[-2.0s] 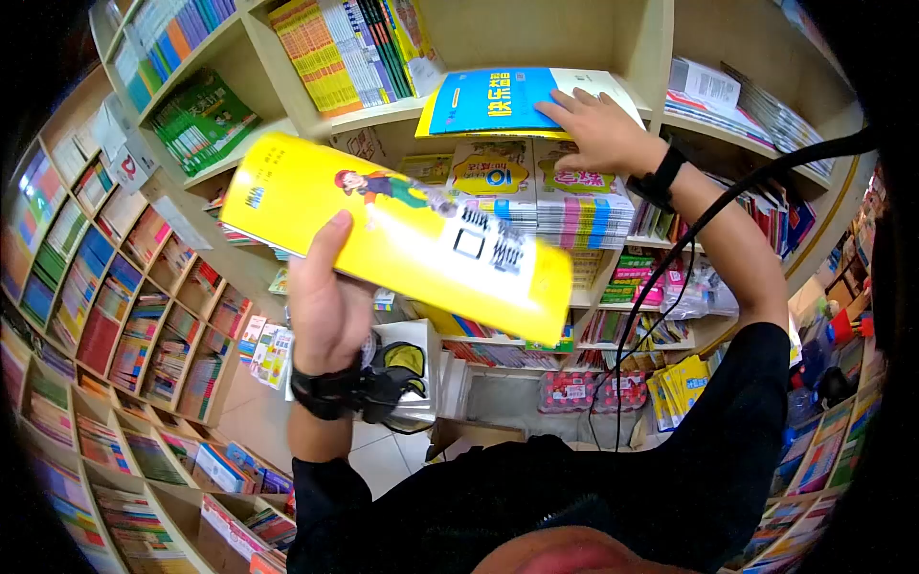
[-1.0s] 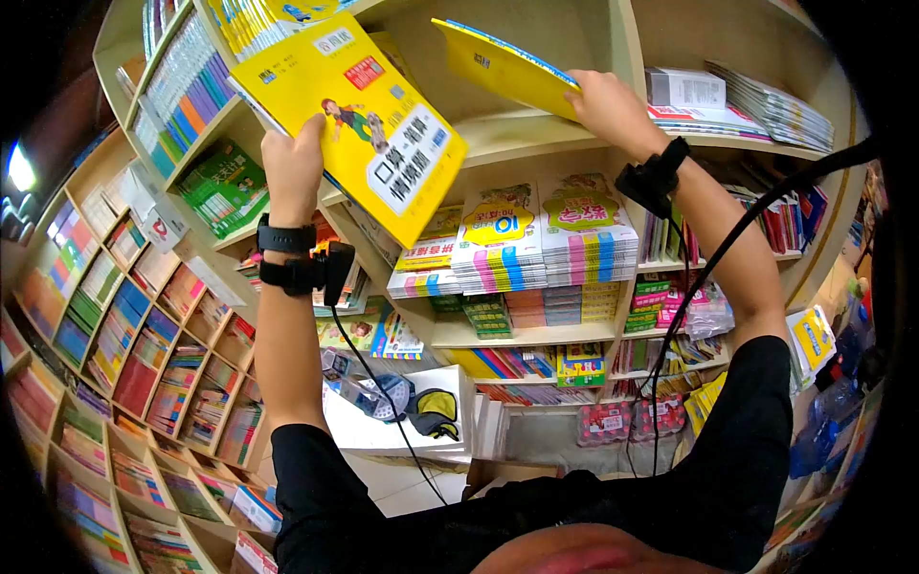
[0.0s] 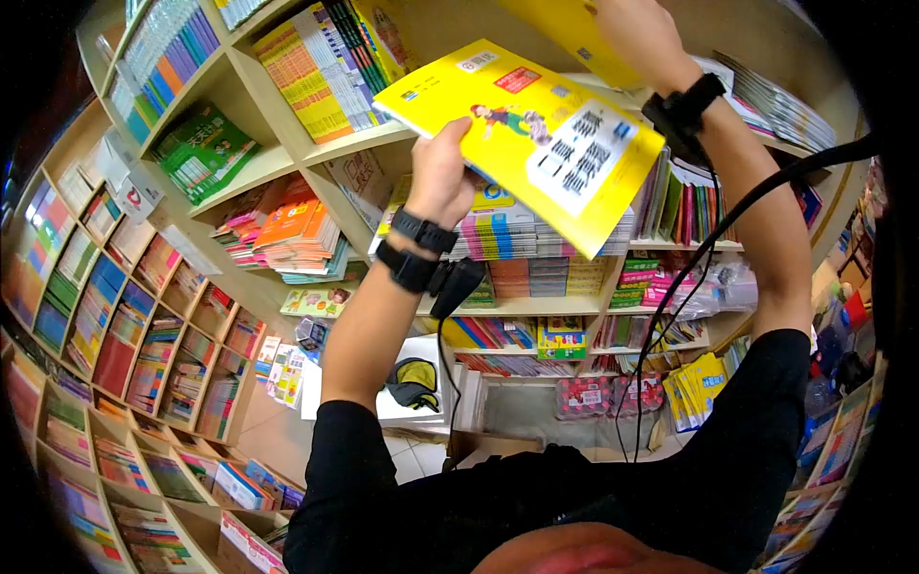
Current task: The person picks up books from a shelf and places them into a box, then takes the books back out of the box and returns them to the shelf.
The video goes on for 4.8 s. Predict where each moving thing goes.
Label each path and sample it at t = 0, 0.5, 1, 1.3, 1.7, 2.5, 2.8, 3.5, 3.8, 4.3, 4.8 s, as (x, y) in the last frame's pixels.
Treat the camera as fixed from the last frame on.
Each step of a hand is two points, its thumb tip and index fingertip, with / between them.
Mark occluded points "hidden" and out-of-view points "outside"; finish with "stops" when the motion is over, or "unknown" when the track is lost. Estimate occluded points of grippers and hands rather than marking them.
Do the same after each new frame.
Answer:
yellow math workbooks with cartoon boy: (524, 135) (520, 160) (516, 159) (517, 113) (525, 114) (526, 97) (527, 98) (520, 100) (517, 100) (505, 100) (508, 101)
blue and white workbook with yellow back: (574, 32) (505, 106) (501, 117) (517, 86) (526, 89) (527, 81) (528, 80) (522, 81) (519, 81) (510, 84) (510, 86)
left hand: (466, 113)/(472, 102) (454, 117)/(485, 112) (443, 134)/(468, 122) (484, 103)/(508, 112) (456, 123)/(414, 103) (474, 101)/(448, 91) (468, 99)/(453, 94) (454, 101)/(444, 90) (451, 104)/(446, 98) (446, 104)/(443, 94) (443, 106)/(440, 99)
right hand: (591, 21)/(599, 13) (500, 146)/(517, 128) (593, 173)/(574, 132) (627, 119)/(617, 101) (612, 119)/(617, 100) (602, 88)/(609, 84) (605, 92)/(612, 87) (589, 86)/(604, 79) (589, 91)/(604, 88) (582, 90)/(602, 91) (581, 89)/(602, 91)

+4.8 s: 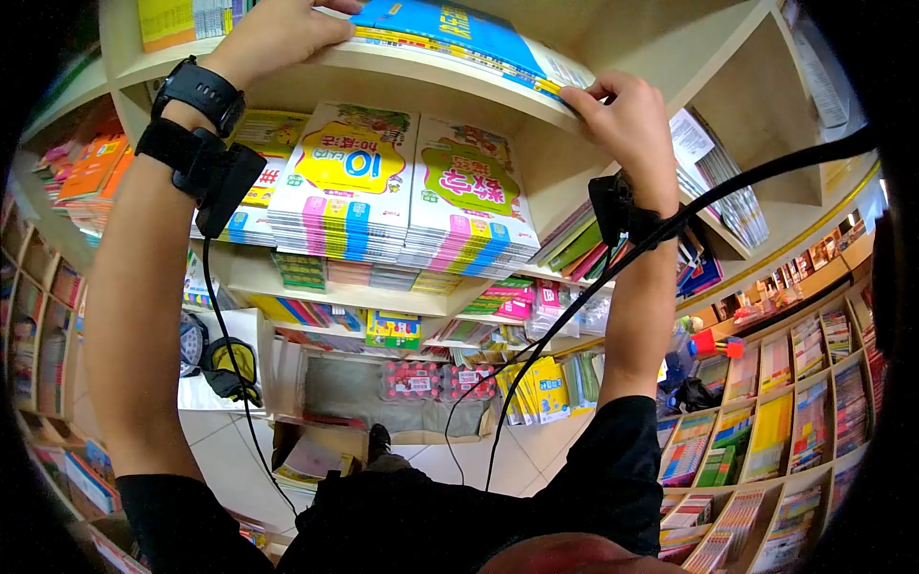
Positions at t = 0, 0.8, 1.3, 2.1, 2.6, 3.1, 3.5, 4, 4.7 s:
yellow math workbooks with cartoon boy: (459, 55) (480, 55) (480, 55) (485, 22) (494, 21) (524, 34) (411, 20) (457, 61) (457, 61)
blue and white workbook with yellow back: (471, 33) (481, 30) (491, 20) outside outside (550, 17) (521, 21) (481, 30) hidden
white and blue cartoon workbook: hidden hidden hidden (476, 41) (476, 41) (502, 99) (700, 136) outside (478, 32)
left hand: (348, 23)/(346, 12) (361, 14)/(352, 4) (376, 10)/(348, 7) outside outside outside (370, 13)/outside (373, 25)/outside (377, 25)/(362, 14)
right hand: (567, 86)/(587, 99) (569, 87)/(589, 97) (575, 47)/(588, 50) (542, 67)/(540, 49) (529, 50)/(526, 41) (525, 113)/(527, 93) (779, 177)/(772, 110) (586, 11)/outside (531, 58)/(527, 51)

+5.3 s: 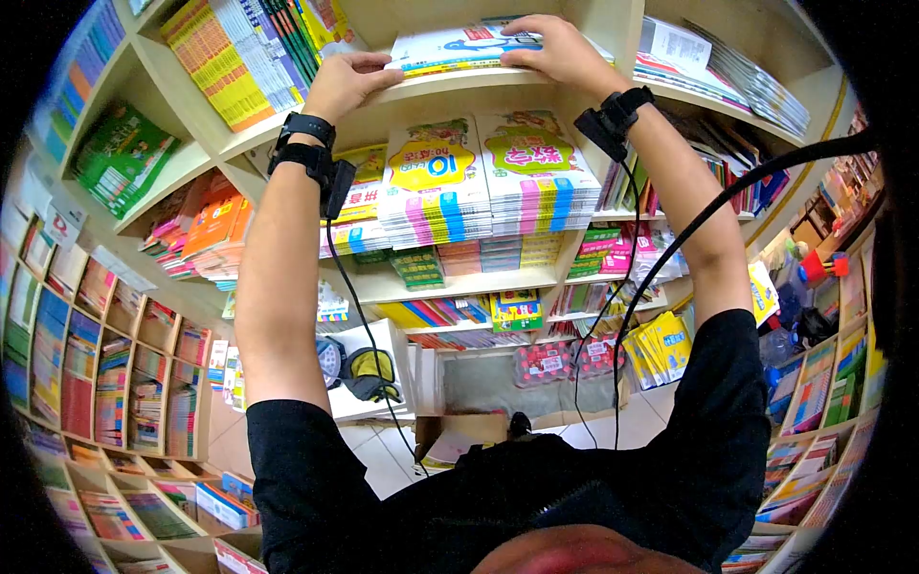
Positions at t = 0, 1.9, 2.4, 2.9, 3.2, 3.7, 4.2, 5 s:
thin pale pink booklet: hidden (441, 445) (450, 447) (459, 448) (409, 437) (281, 298) (432, 35) (458, 56)
yellow illustrated workbooks: hidden (463, 458) (471, 465) (479, 471) (432, 478) (383, 372) (584, 64) (469, 82)

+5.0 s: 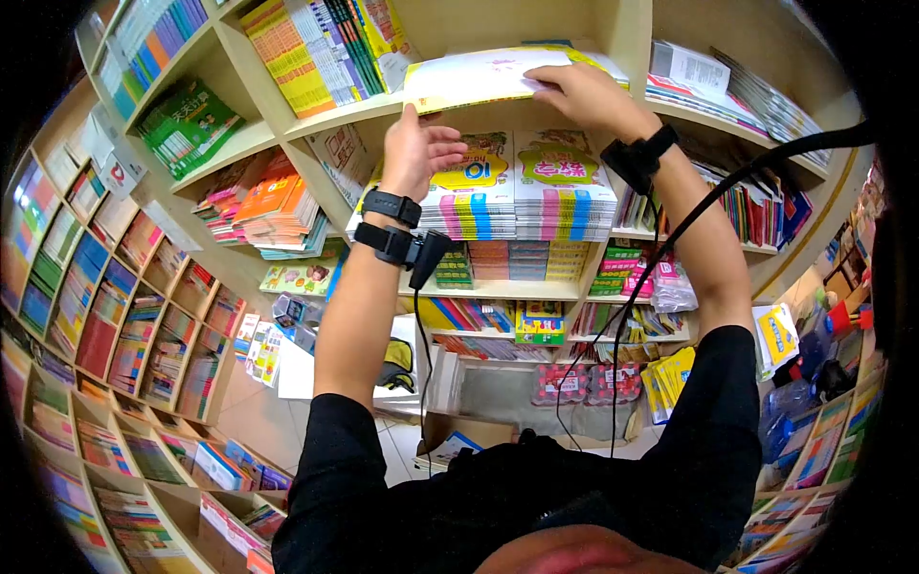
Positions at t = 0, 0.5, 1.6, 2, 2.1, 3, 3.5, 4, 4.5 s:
thin pale pink booklet: (488, 73) (505, 43) (504, 61) (507, 58) (504, 62) (399, 13) (378, 19) (372, 23) (370, 33)
yellow illustrated workbooks: (495, 95) (509, 65) (537, 61) stops
left hand: (412, 100)/(439, 111) (436, 64)/(423, 86) (431, 77)/(424, 71) (434, 82)/(425, 73) (435, 83)/(424, 73) (434, 79)/(428, 74) (431, 75)/(423, 77) (428, 78)/(425, 76) (440, 79)/(427, 78)
right hand: (539, 91)/(532, 74) (579, 48)/(577, 45) (573, 73)/(572, 49) (580, 66)/(566, 39) (574, 69)/(558, 40) outside (403, 67)/(415, 68) (376, 58)/(395, 43) (424, 52)/(432, 27)

